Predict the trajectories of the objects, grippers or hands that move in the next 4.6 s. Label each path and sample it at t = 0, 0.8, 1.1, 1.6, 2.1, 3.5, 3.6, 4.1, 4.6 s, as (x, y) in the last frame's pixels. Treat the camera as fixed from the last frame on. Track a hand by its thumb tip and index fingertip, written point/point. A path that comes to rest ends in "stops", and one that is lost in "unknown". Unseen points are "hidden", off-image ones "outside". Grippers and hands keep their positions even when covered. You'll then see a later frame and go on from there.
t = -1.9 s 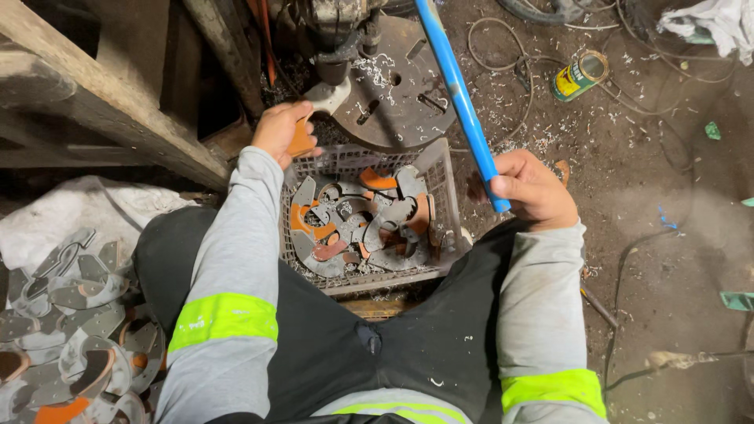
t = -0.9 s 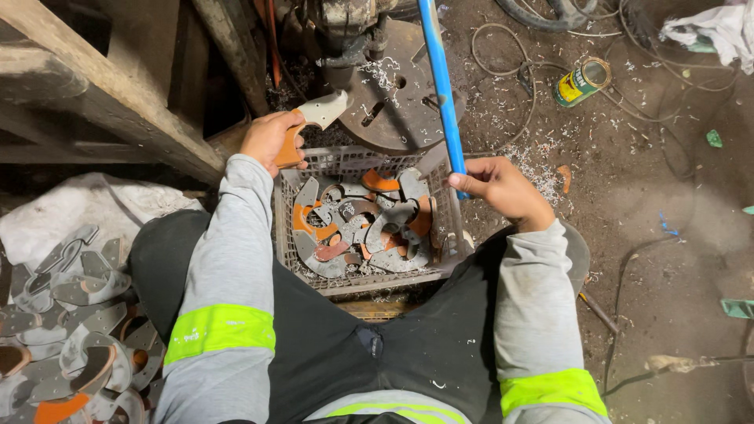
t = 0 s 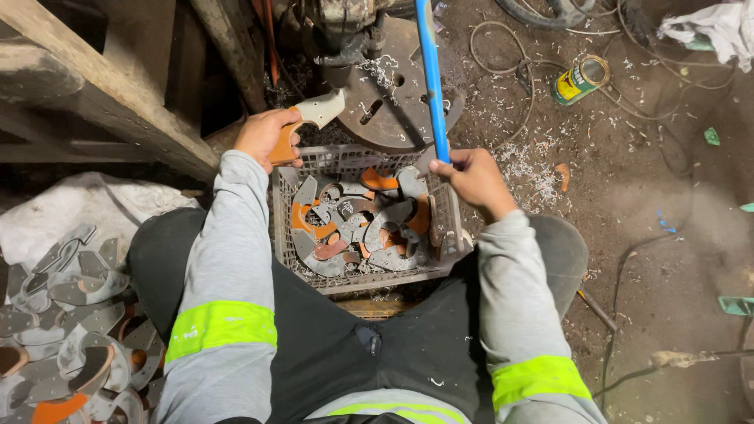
blue lever handle: (434, 85) (452, 101) (452, 102) (461, 106) stops
curved gray and orange plate: (304, 114) (316, 166) (302, 155) hidden hidden hidden hidden hidden hidden
curved gray plate: hidden hidden hidden hidden hidden (380, 221) (388, 233) (394, 200) (323, 126)
left hand: (294, 115)/(301, 117) (318, 110)/(310, 148) (331, 156)/(322, 142) (94, 218)/(68, 220) (337, 100)/(328, 100) (390, 211)/(381, 191) (404, 199)/(408, 190) (389, 204)/(402, 196) (329, 143)/(317, 121)
right hand: (439, 163)/(441, 164) (467, 190)/(458, 185) (465, 187)/(455, 183) (472, 186)/(457, 188) (468, 188)/(451, 188) (467, 177)/(453, 178) (468, 175)/(454, 176) (468, 172)/(453, 177) (462, 172)/(450, 177)

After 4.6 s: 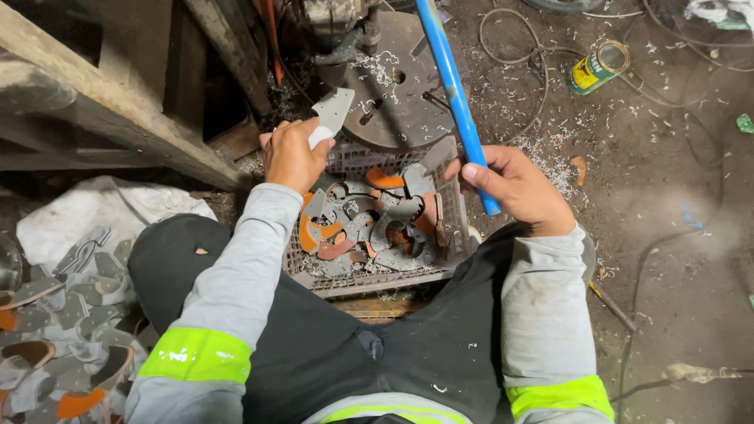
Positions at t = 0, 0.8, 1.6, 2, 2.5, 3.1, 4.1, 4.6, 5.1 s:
blue lever handle: (457, 102) (432, 79) (433, 82) (444, 95) (441, 98) (446, 98) (423, 75) (445, 97) (443, 96)
curved gray plate: (323, 127) (315, 129) (313, 126) (321, 121) (322, 113) (327, 112) (321, 110) (332, 115) (335, 116)
left hand: (329, 144)/(316, 122) (323, 145)/(307, 123) (321, 146)/(306, 123) (326, 134)/(311, 112) (328, 127)/(313, 105) (328, 127)/(316, 108) (323, 125)/(310, 108) (335, 133)/(323, 110) (338, 133)/(328, 111)
right hand: (461, 173)/(450, 177) (432, 137)/(443, 134) (439, 168)/(446, 173) (458, 185)/(459, 192) (452, 183)/(450, 186) (457, 188)/(460, 197) (423, 158)/(431, 160) (452, 186)/(455, 192) (448, 169)/(446, 185)

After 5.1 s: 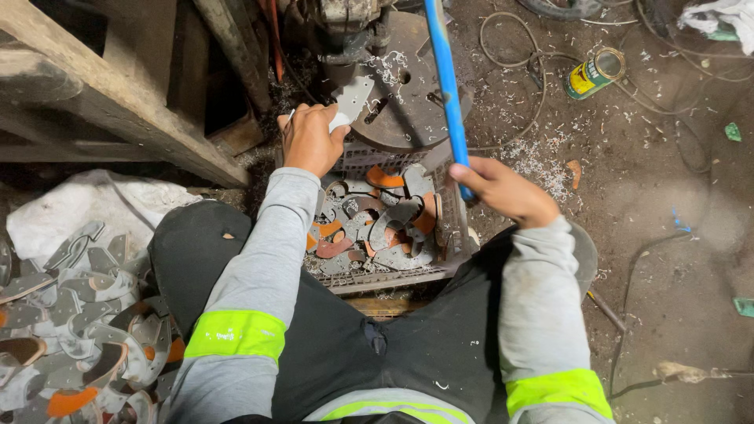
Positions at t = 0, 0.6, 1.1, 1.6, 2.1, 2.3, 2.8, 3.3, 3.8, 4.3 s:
blue lever handle: (450, 98) (447, 94) (455, 100) (466, 101) (440, 85) (463, 99) (459, 99) stops
curved gray plate: (342, 115) (342, 114) (341, 117) (343, 114) (342, 112) (367, 147) (329, 130) (326, 114) (327, 113) (319, 107)
left hand: (345, 132)/(335, 110) (344, 132)/(336, 109) (343, 133)/(335, 112) (344, 133)/(336, 110) (343, 131)/(332, 108) (370, 171)/(368, 151) (321, 121)/(337, 126) (313, 105)/(332, 112) (314, 106)/(328, 108) (308, 101)/(321, 106)
right hand: (454, 170)/(450, 186) (454, 177)/(457, 193) (475, 186)/(474, 201) (491, 189)/(484, 201) (443, 173)/(449, 183) (493, 189)/(490, 201) (485, 189)/(479, 198) (481, 189)/(471, 193) (462, 184)/(464, 195) (472, 189)/(464, 193)

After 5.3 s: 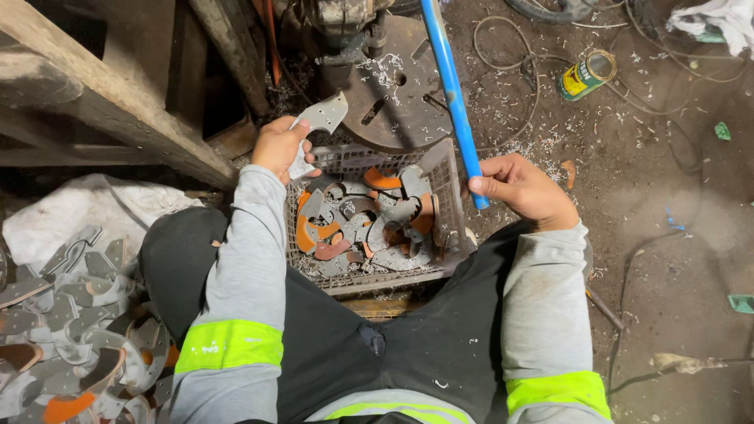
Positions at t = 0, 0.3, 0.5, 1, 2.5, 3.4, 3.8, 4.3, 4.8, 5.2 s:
blue lever handle: (454, 100) (448, 99) (439, 92) (458, 102) (461, 109) (449, 97) (457, 100) (458, 100) (454, 100) (442, 96)
curved gray plate: (305, 125) (304, 126) (304, 124) (305, 146) hidden hidden hidden hidden hidden hidden
curved gray and orange plate: (303, 227) (303, 227) (303, 227) (303, 227) hidden (313, 239) (343, 253) (353, 177) (331, 117) (332, 120)
left hand: (307, 122)/(313, 126) (307, 122)/(313, 125) (306, 122)/(313, 124) (323, 149)/(316, 141) (47, 246)/(36, 243) (328, 242)/(298, 223) (356, 260)/(352, 262) (351, 201)/(353, 175) (331, 136)/(329, 114) (330, 138)/(331, 120)
right hand: (472, 186)/(465, 193) (467, 185)/(460, 192) (438, 171)/(440, 180) (486, 189)/(476, 197) (482, 186)/(467, 186) (478, 189)/(463, 190) (482, 189)/(467, 192) (483, 189)/(469, 192) (479, 192)/(465, 191) (455, 187)/(449, 186)

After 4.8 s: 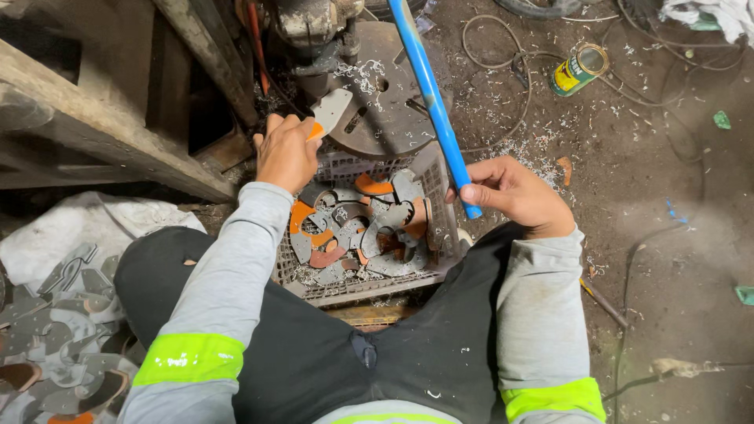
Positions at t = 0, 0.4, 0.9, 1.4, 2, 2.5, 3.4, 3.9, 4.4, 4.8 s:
curved gray and orange plate: (316, 126) (318, 129) (319, 129) (318, 127) (315, 128) (309, 121) (312, 122) (311, 119) (309, 124) (298, 135)
left hand: (316, 145)/(314, 123) (315, 147)/(315, 129) (316, 146)/(316, 131) (316, 146)/(316, 132) (313, 144)/(314, 130) (307, 137)/(308, 118) (307, 137)/(309, 118) (305, 136)/(309, 122) (305, 138)/(308, 119) (295, 156)/(297, 137)
right hand: (462, 197)/(450, 196) (441, 191)/(437, 191) (471, 202)/(471, 210) (497, 197)/(495, 208) (473, 196)/(471, 203) (451, 198)/(447, 202) (436, 185)/(441, 188) (458, 195)/(463, 204) (491, 195)/(490, 204) (484, 199)/(473, 204)

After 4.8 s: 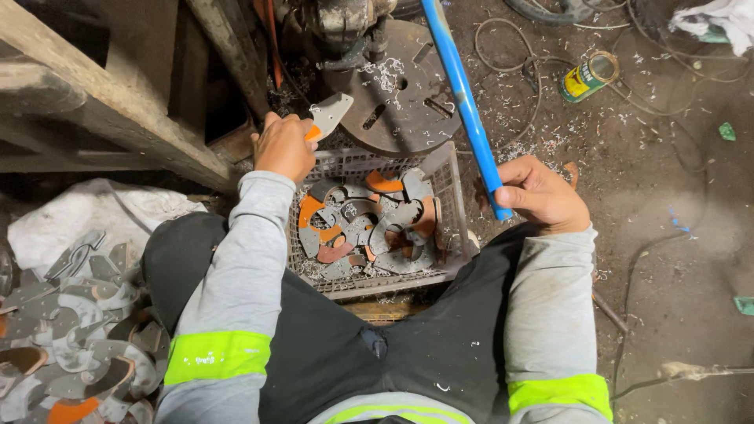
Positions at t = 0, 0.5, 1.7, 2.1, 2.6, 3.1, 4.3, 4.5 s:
blue lever handle: (465, 106) (459, 105) (437, 89) (436, 90) (431, 80) (463, 102) (444, 94) (452, 99)
curved gray and orange plate: (315, 128) (311, 132) (308, 130) (306, 128) (304, 126) (356, 204) (332, 114) (330, 112)
left hand: (310, 149)/(313, 130) (310, 150)/(311, 133) (307, 148)/(309, 133) (306, 148)/(307, 127) (304, 147)/(305, 130) (356, 214)/(367, 204) (322, 106)/(332, 112) (320, 104)/(331, 112)
right hand: (501, 199)/(487, 203) (479, 198)/(471, 198) (442, 172)/(443, 171) (441, 177)/(444, 182) (430, 160)/(434, 159) (488, 198)/(489, 203) (443, 177)/(444, 177) (453, 187)/(455, 195)

